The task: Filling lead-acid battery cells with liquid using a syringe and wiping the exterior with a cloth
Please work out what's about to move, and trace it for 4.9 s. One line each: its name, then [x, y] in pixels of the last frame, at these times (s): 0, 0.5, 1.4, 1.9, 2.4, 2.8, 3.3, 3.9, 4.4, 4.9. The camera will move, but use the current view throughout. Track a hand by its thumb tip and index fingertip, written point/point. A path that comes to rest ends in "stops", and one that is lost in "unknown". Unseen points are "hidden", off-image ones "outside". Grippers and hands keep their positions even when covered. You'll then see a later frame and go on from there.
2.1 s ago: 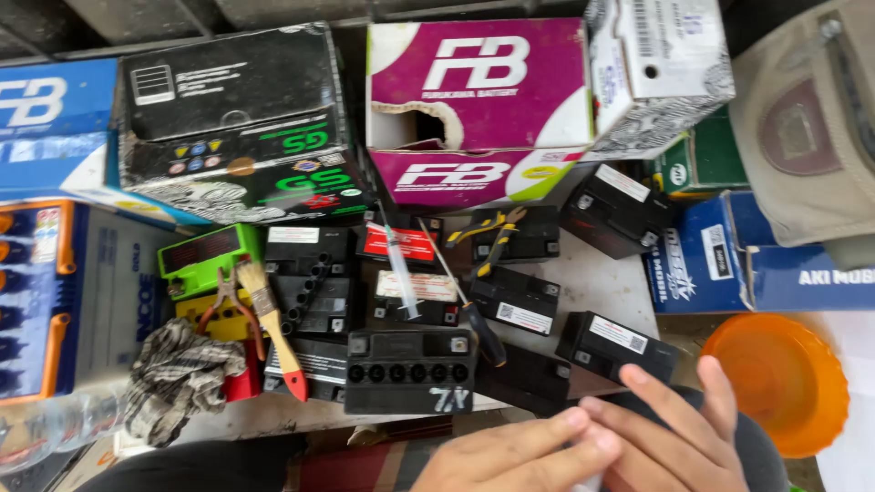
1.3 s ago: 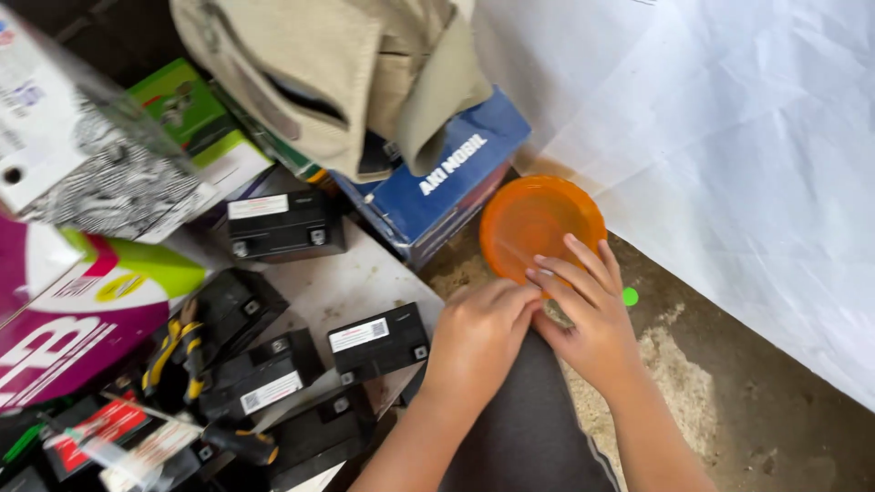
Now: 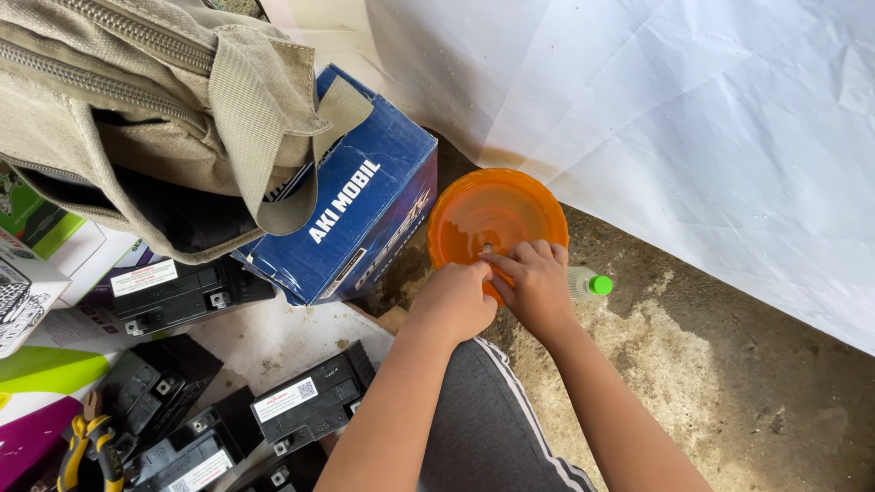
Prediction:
clear plastic syringe without needle: [487, 257] [488, 263] [418, 359] outside outside outside outside outside outside outside
left hand: [485, 301]/[486, 285] [487, 302]/[491, 288] [359, 443]/[348, 391] outside outside outside outside outside outside outside
right hand: [492, 272]/[489, 259] [495, 261]/[495, 251] [405, 363]/[397, 344] outside outside outside outside outside outside outside

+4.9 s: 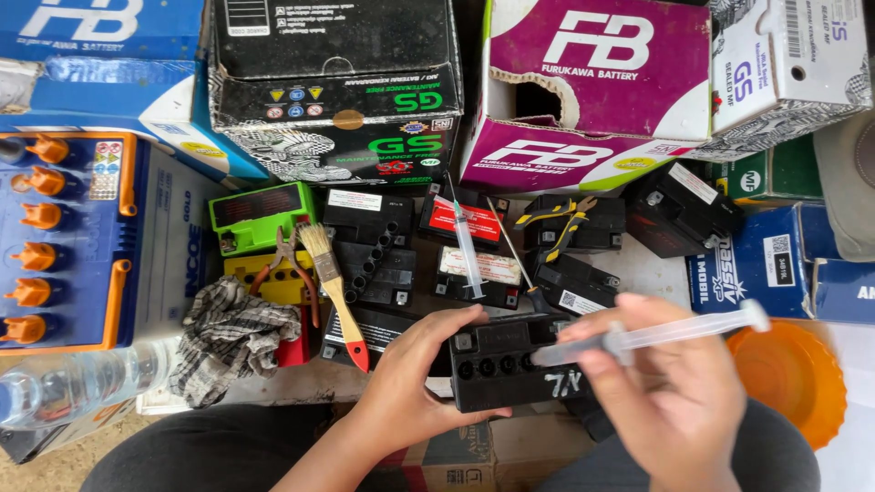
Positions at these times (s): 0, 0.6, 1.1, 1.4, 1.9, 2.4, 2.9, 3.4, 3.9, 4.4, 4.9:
clear plastic syringe without needle: [643, 338] [652, 364] [656, 363] [646, 376] [633, 381] [624, 382] [630, 379] [626, 377] [621, 373] stops
right hand: [590, 359]/[625, 302] [607, 370]/[621, 345] [606, 368]/[621, 346] [595, 375]/[603, 355] [584, 381]/[597, 355] [603, 384]/[585, 350] [603, 385]/[699, 394] [598, 379]/[689, 379] [590, 378]/[692, 388] [594, 378]/[688, 380] [591, 377]/[666, 368]

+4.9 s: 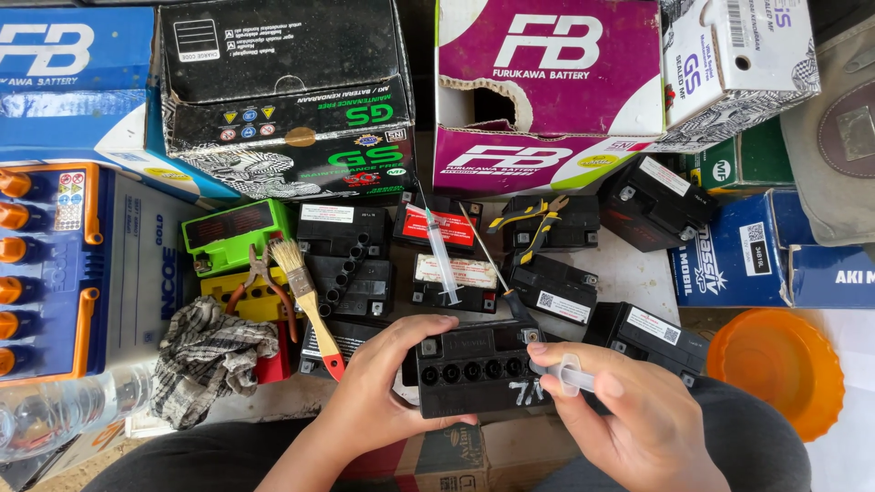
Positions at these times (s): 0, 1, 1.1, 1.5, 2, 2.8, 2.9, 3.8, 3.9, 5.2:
clear plastic syringe without needle: [571, 377] [572, 378] [568, 375] [568, 378] [567, 376] [564, 373] [563, 373] [557, 372] [555, 370] [819, 383]
black six-cell battery with white handwriting: [481, 370] [483, 371] [483, 371] [482, 370] [481, 371] [482, 371] [483, 370] [484, 370] [484, 370] [453, 350]
right hand: [554, 381]/[609, 372] [554, 384]/[626, 380] [555, 383]/[592, 368] [555, 382]/[590, 379] [552, 386]/[581, 378] [553, 387]/[571, 375] [551, 385]/[568, 376] [554, 387]/[567, 372] [555, 384]/[566, 370] [804, 373]/[791, 363]

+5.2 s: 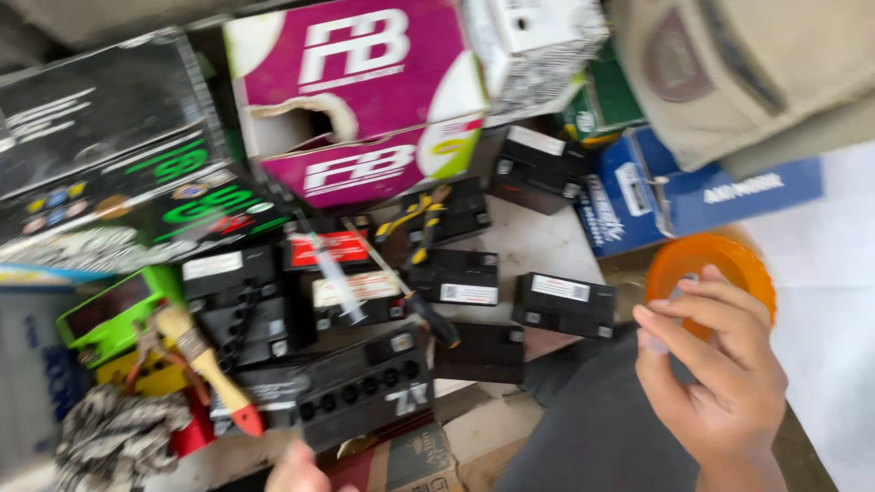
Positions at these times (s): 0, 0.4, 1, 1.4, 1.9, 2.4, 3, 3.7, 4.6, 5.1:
clear plastic syringe without needle: [664, 325] [758, 320] [741, 311] [732, 306] [723, 301] [728, 299] [704, 306] [793, 305] [594, 358] [479, 352]
right hand: [653, 318]/[637, 312] [747, 334]/[758, 312] [718, 315]/[740, 296] [712, 310]/[744, 292] [699, 317]/[726, 301] [696, 311]/[726, 301] [697, 310]/[730, 301] [775, 306]/[786, 288] [574, 361]/[576, 320] [456, 374]/[455, 336]

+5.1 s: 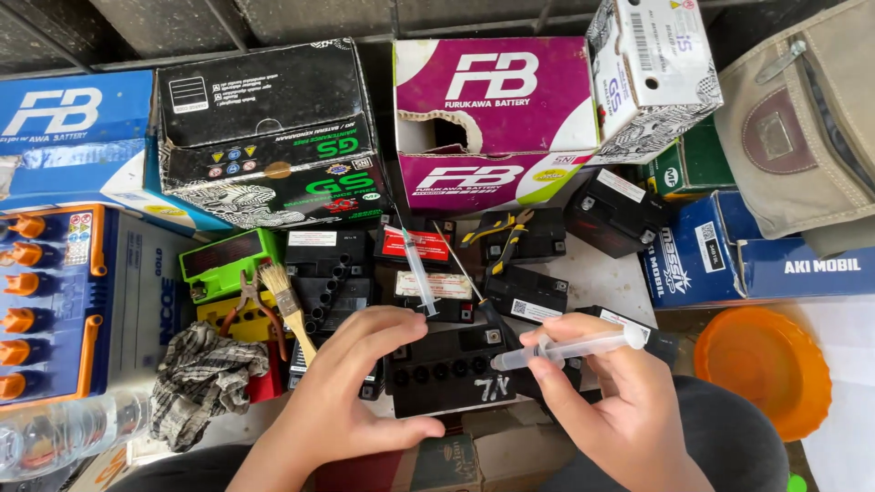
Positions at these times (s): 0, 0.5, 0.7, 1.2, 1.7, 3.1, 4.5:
clear plastic syringe without needle: [567, 350] [536, 350] [541, 352] [542, 358] [548, 368] [529, 377] [521, 363]
left hand: [441, 434]/[425, 330] [441, 426]/[424, 319] [441, 426]/[424, 321] [440, 427]/[423, 324] [440, 427]/[424, 324] [438, 424]/[425, 309] [440, 422]/[429, 310]
right hand: [542, 366]/[547, 331] [514, 366]/[511, 336] [518, 370]/[513, 338] [518, 372]/[518, 344] [517, 383]/[518, 357] [510, 385]/[505, 342] [508, 380]/[555, 347]

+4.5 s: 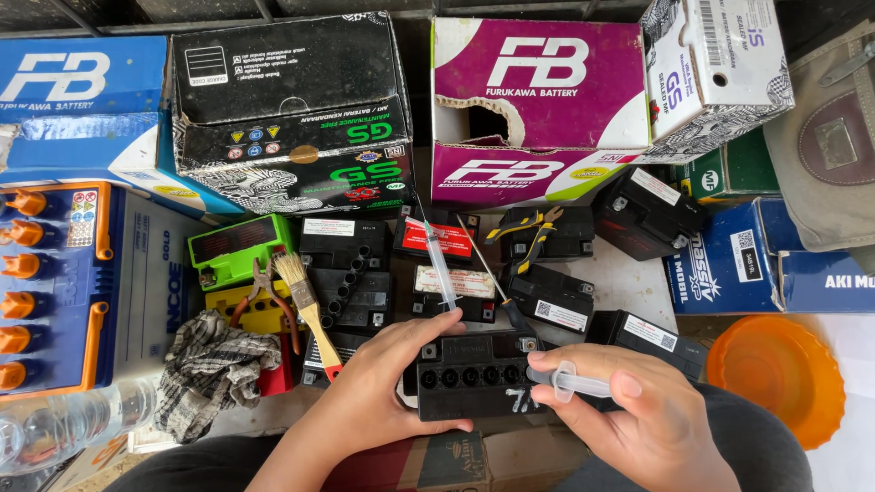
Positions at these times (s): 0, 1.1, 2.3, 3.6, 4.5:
right hand: [549, 394]/[629, 375] [548, 391]/[611, 374] [545, 388]/[607, 365] [553, 384]/[571, 369] [553, 388]/[570, 377]

